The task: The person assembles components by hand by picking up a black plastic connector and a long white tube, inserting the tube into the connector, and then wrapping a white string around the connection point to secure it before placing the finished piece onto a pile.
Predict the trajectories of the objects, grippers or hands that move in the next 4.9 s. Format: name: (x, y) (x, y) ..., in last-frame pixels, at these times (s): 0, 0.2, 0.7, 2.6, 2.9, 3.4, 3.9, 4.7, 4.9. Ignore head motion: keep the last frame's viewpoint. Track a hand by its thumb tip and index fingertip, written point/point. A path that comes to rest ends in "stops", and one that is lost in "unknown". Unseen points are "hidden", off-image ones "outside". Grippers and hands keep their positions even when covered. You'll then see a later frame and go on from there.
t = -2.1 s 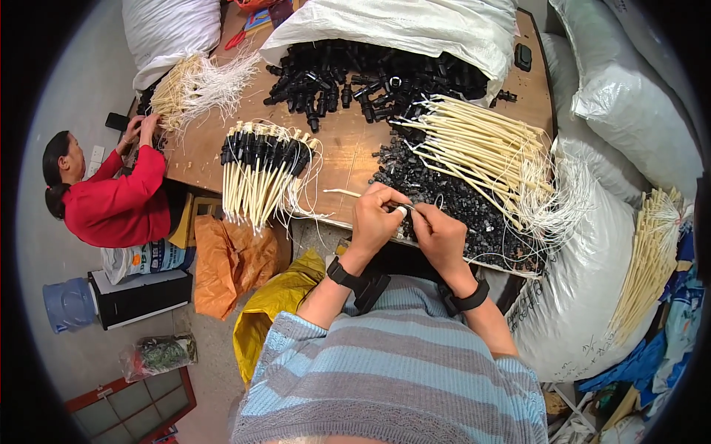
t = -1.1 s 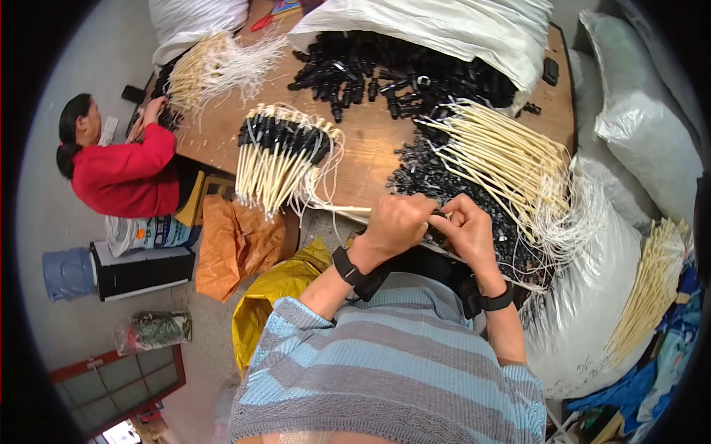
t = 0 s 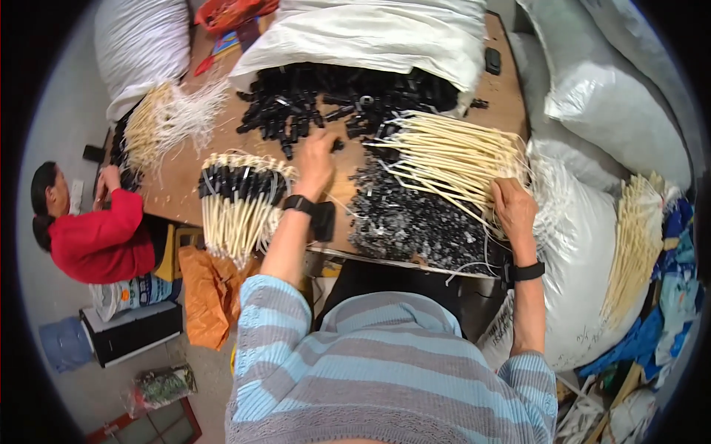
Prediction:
black plastic connector: (336, 144) (331, 154) (331, 189) (370, 229) (369, 232) (360, 212) (373, 222) (374, 237) (376, 238)
cream tube with white string: hidden hidden (424, 195) (372, 228) (372, 231) (351, 223) (354, 229) (367, 239) (368, 242)
left hand: (327, 149)/(335, 136) (328, 157)/(335, 145) (322, 192)/(329, 177) (373, 236)/(380, 217) (370, 244)/(380, 222) (370, 217)/(374, 212) (362, 232)/(374, 211) (378, 236)/(384, 228) (376, 238)/(381, 232)
right hand: (494, 184)/(496, 183) (522, 186)/(527, 190) (470, 204)/(473, 202) (464, 186)/(466, 196) (466, 189)/(473, 175) (425, 240)/(420, 233) (403, 229)/(402, 226) (392, 240)/(394, 235) (390, 239)/(391, 234)

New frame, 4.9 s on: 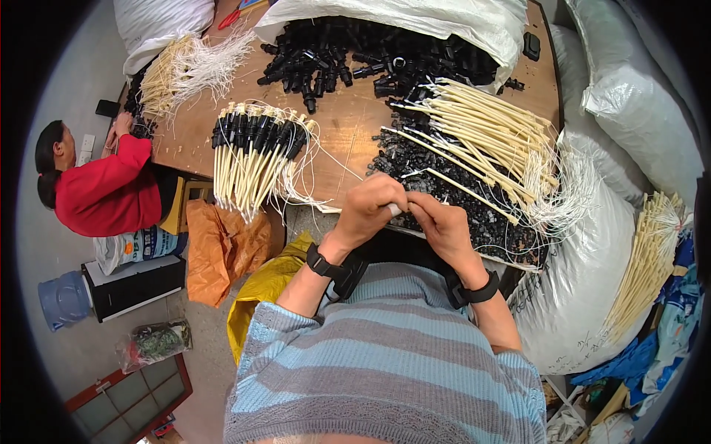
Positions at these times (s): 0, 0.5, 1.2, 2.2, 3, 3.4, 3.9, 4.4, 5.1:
black plastic connector: (396, 204) (400, 208) (410, 216) (401, 194) (403, 198) (290, 134) hidden hidden hidden
cream tube with white string: (387, 208) (375, 206) (394, 222) (380, 196) (359, 195) (273, 169) hidden hidden hidden
black plastic connector: hidden hidden hidden hidden hidden hidden (385, 113) (370, 133) (396, 172)
cream tube with white string: (472, 194) (472, 194) (472, 194) (472, 194) (472, 194) (472, 194) (442, 154) (440, 174) (439, 188)
left hand: (396, 204)/(402, 198) (377, 207)/(380, 190) (363, 175)/(371, 163) (408, 194)/(410, 183) (390, 200)/(401, 192) (296, 143)/(290, 121) (372, 114)/(387, 107) (362, 133)/(376, 124) (392, 171)/(403, 166)
right hand: (410, 207)/(412, 202) (420, 202)/(419, 201) (422, 206)/(422, 208) (419, 196)/(420, 193) (405, 207)/(411, 194) (410, 208)/(413, 188) (482, 189)/(482, 188) (448, 189)/(448, 177) (459, 202)/(467, 181)

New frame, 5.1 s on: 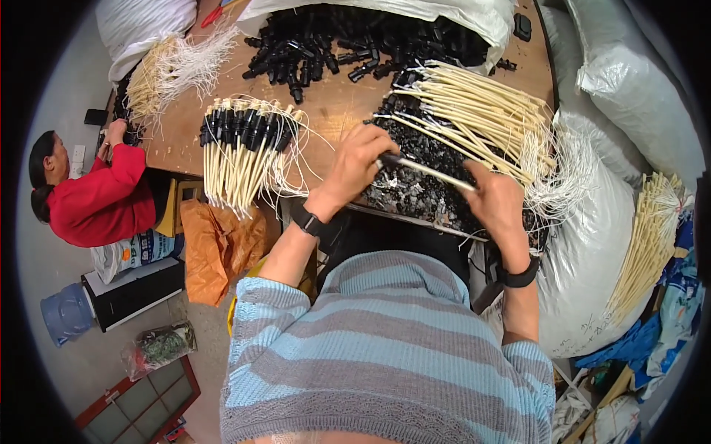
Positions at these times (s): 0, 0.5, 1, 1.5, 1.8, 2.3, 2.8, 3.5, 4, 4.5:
black plastic connector: (389, 159) (390, 154) (382, 162) (399, 172) (398, 176) (402, 185) (404, 182) (410, 193) (402, 176) (401, 180)
cream tube with white string: (433, 173) (375, 164) (374, 169) (388, 177) (384, 180) (393, 185) (397, 182) (397, 195) (382, 182) (383, 188)
left hand: (385, 158)/(395, 152) (396, 166)/(395, 157) (387, 175)/(389, 163) (398, 182)/(405, 166) (384, 185)/(399, 167) (404, 196)/(413, 168) (398, 183)/(401, 180) (357, 128)/(365, 108) (414, 175)/(414, 160) (409, 182)/(413, 166)
right hand: (455, 187)/(462, 165) (480, 172)/(485, 181) (419, 194)/(423, 183) (424, 188)/(423, 182) (425, 183)/(423, 178) (416, 189)/(414, 184) (412, 185)/(414, 179) (423, 185)/(423, 186) (420, 175)/(414, 175) (423, 174)/(423, 174)

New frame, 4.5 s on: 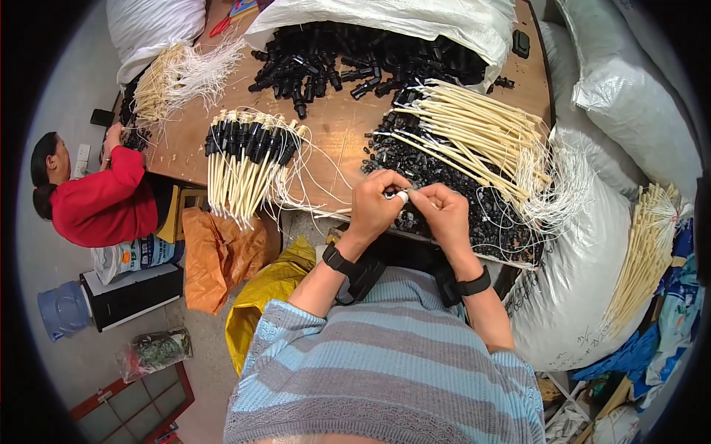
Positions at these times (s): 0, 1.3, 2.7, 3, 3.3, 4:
black plastic connector: (398, 195) (247, 126) hidden hidden hidden hidden
cream tube with white string: (380, 203) (232, 161) hidden hidden hidden hidden
black plastic connector: hidden hidden (378, 123) (357, 139) (362, 148) (394, 166)
cream tube with white string: hidden hidden (428, 151) (426, 156) (415, 168) (379, 184)
left hand: (405, 198)/(409, 182) (244, 135)/(238, 123) (376, 129)/(376, 126) (355, 143)/(359, 126) (360, 151)/(366, 132) (396, 172)/(400, 168)
right hand: (419, 190)/(419, 190) (409, 207)/(410, 187) (462, 168)/(464, 166) (451, 176)/(452, 167) (442, 193)/(443, 183) (407, 203)/(412, 189)

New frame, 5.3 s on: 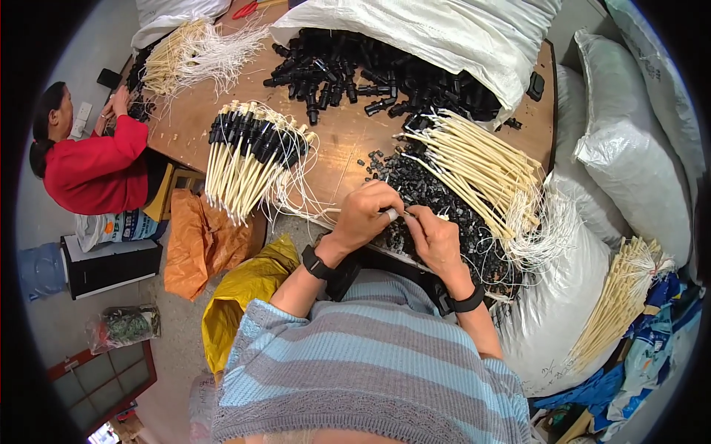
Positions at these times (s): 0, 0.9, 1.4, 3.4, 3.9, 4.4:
black plastic connector: (397, 213) (396, 230) (400, 221) (402, 207) (286, 144) hidden
cream tube with white string: (387, 213) (385, 243) (387, 222) (362, 200) (272, 168) hidden
left hand: (393, 214)/(397, 210) (387, 231)/(394, 219) (386, 210)/(399, 201) (392, 207)/(397, 201) (289, 150)/(288, 140) (328, 85)/(319, 61)
right hand: (408, 218)/(409, 211) (408, 218)/(407, 215) (409, 220)/(404, 216) (408, 212)/(419, 210) (409, 178)/(410, 164) (371, 228)/(372, 209)

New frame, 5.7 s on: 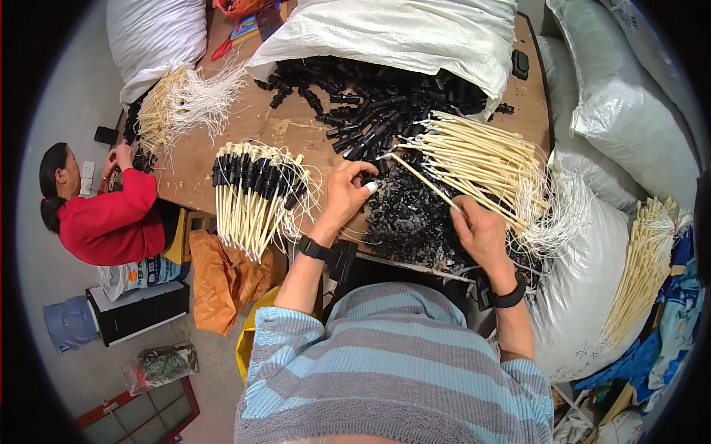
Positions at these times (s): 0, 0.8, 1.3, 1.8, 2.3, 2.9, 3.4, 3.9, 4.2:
black plastic connector: (366, 178) (402, 227) (402, 207) (397, 216) (405, 231) (409, 229) (419, 225) (410, 222) (402, 223)
cream tube with white string: (429, 184) (416, 230) (383, 225) (361, 228) (374, 235) (387, 232) (373, 222) (381, 215) (374, 218)
left hand: (371, 185)/(375, 170) (394, 222)/(408, 213) (404, 213)/(408, 208) (383, 225)/(399, 208) (397, 240)/(412, 214) (368, 205)/(364, 189) (420, 227)/(430, 219) (410, 221)/(413, 214) (405, 221)/(410, 209)
right hand: (454, 210)/(457, 204) (443, 240)/(441, 229) (409, 236)/(414, 226) (422, 223)/(421, 222) (415, 236)/(412, 227) (421, 226)/(420, 224) (424, 220)/(418, 218) (420, 221)/(421, 216) (427, 224)/(422, 221)

